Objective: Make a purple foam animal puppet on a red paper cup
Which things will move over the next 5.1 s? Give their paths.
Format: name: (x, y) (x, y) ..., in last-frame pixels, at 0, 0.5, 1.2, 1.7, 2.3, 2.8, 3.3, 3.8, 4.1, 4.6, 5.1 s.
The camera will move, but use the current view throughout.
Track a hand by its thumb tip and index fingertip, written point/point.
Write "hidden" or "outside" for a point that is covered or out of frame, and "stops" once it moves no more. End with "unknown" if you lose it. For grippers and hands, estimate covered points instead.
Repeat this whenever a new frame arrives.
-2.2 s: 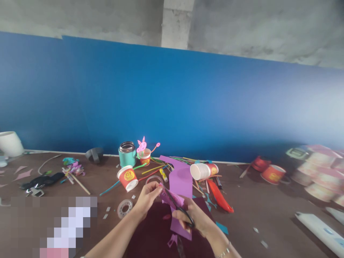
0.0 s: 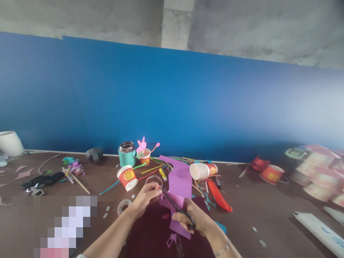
black-handled scissors: (177, 208) (178, 211) (179, 213) (180, 215) (180, 216) (183, 210) (182, 212) (189, 195) (186, 196) (175, 204) (177, 204)
purple foam animal cutout: (170, 201) (172, 208) (172, 211) (173, 213) (173, 213) (174, 211) (173, 210) (171, 186) (170, 192) (159, 180) (165, 185)
left hand: (164, 189)/(158, 194) (161, 197)/(156, 198) (160, 202)/(158, 204) (160, 206)/(158, 205) (162, 208)/(160, 207) (165, 199)/(158, 204) (169, 204)/(169, 206) (170, 192)/(165, 193) (168, 189)/(163, 192) (163, 185)/(158, 190) (171, 191)/(167, 195)
right hand: (172, 218)/(168, 205) (175, 223)/(172, 217) (178, 226)/(185, 227) (179, 229)/(188, 230) (179, 229)/(182, 230) (181, 220)/(185, 223) (180, 223)/(183, 224) (179, 195)/(180, 187) (179, 198)/(179, 192) (167, 208)/(168, 205) (168, 205)/(172, 206)

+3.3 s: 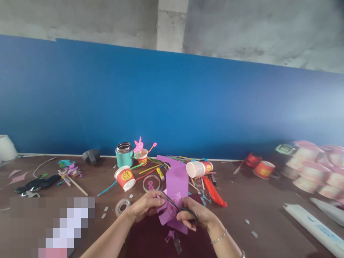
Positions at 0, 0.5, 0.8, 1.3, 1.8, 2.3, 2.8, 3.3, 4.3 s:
black-handled scissors: (178, 209) (185, 192) (183, 193) (172, 201) (174, 201) stops
purple foam animal cutout: (170, 207) (168, 184) (167, 190) (156, 179) (162, 184) (163, 184) (162, 184) (161, 183) (160, 181)
left hand: (166, 201)/(166, 203) (167, 190)/(162, 191) (165, 187)/(160, 190) (160, 183)/(156, 189) (168, 188)/(165, 193) (168, 190)/(167, 192) (168, 189)/(166, 192) (166, 187)/(163, 192) (163, 187)/(161, 189)
right hand: (177, 219)/(180, 220) (175, 193)/(177, 185) (176, 195)/(176, 190) (164, 205)/(165, 202) (165, 202)/(169, 204) stops

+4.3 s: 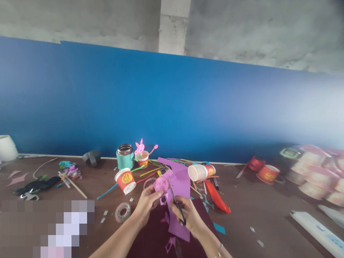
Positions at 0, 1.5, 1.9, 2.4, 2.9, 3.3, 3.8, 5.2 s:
black-handled scissors: (176, 203) (175, 204) (175, 204) (176, 205) (178, 206) (182, 198) (181, 200) (175, 206)
purple foam animal cutout: (162, 185) (161, 186) (160, 186) (160, 188) (160, 190) (166, 198) (166, 194) (161, 191)
left hand: (165, 191)/(162, 193) (163, 187)/(160, 194) (162, 186)/(161, 189) (163, 189)/(162, 192) (162, 190)/(161, 194) (171, 200)/(168, 203) (170, 194)/(168, 200) (167, 190)/(169, 188)
right hand: (167, 204)/(172, 209) (167, 206)/(171, 208) (166, 207)/(170, 210) (168, 207)/(171, 210) (170, 209)/(174, 211) (174, 199)/(175, 203) (171, 201)/(174, 204) (166, 204)/(170, 211)

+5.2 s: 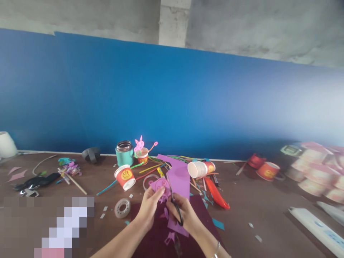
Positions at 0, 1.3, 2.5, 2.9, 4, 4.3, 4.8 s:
left hand: (166, 187)/(169, 185) (166, 186)/(167, 190) stops
right hand: (165, 201)/(169, 207) (164, 204)/(167, 206) (164, 204)/(169, 208) (165, 206)/(170, 208) (167, 208)/(172, 211) (165, 207)/(168, 208) (164, 206)/(169, 208)

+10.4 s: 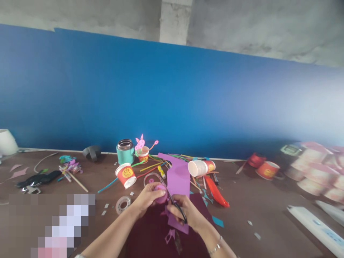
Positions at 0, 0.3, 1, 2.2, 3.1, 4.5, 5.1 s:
black-handled scissors: (175, 203) (179, 202) (185, 195) stops
purple foam animal cutout: (160, 191) (159, 188) (155, 195) (152, 182) stops
red paper cup with blue and green straws: (126, 176) (126, 176) (126, 176) (135, 172) (171, 198) (152, 203) (146, 219)
large purple foam sheet: (178, 185) (178, 185) (178, 185) (178, 185) (178, 185) (178, 185) (186, 166)
left hand: (167, 191)/(164, 193) (163, 183)/(162, 186) (152, 198)/(154, 189) (140, 174)/(129, 157) (166, 203)/(166, 183) (146, 180)/(145, 174) (153, 183)/(159, 191)
right hand: (166, 206)/(171, 209) (168, 200)/(173, 196) (180, 197)/(183, 190) (182, 189)/(181, 191) (178, 188)/(179, 199) (187, 183)/(186, 181) (195, 160)/(193, 161)

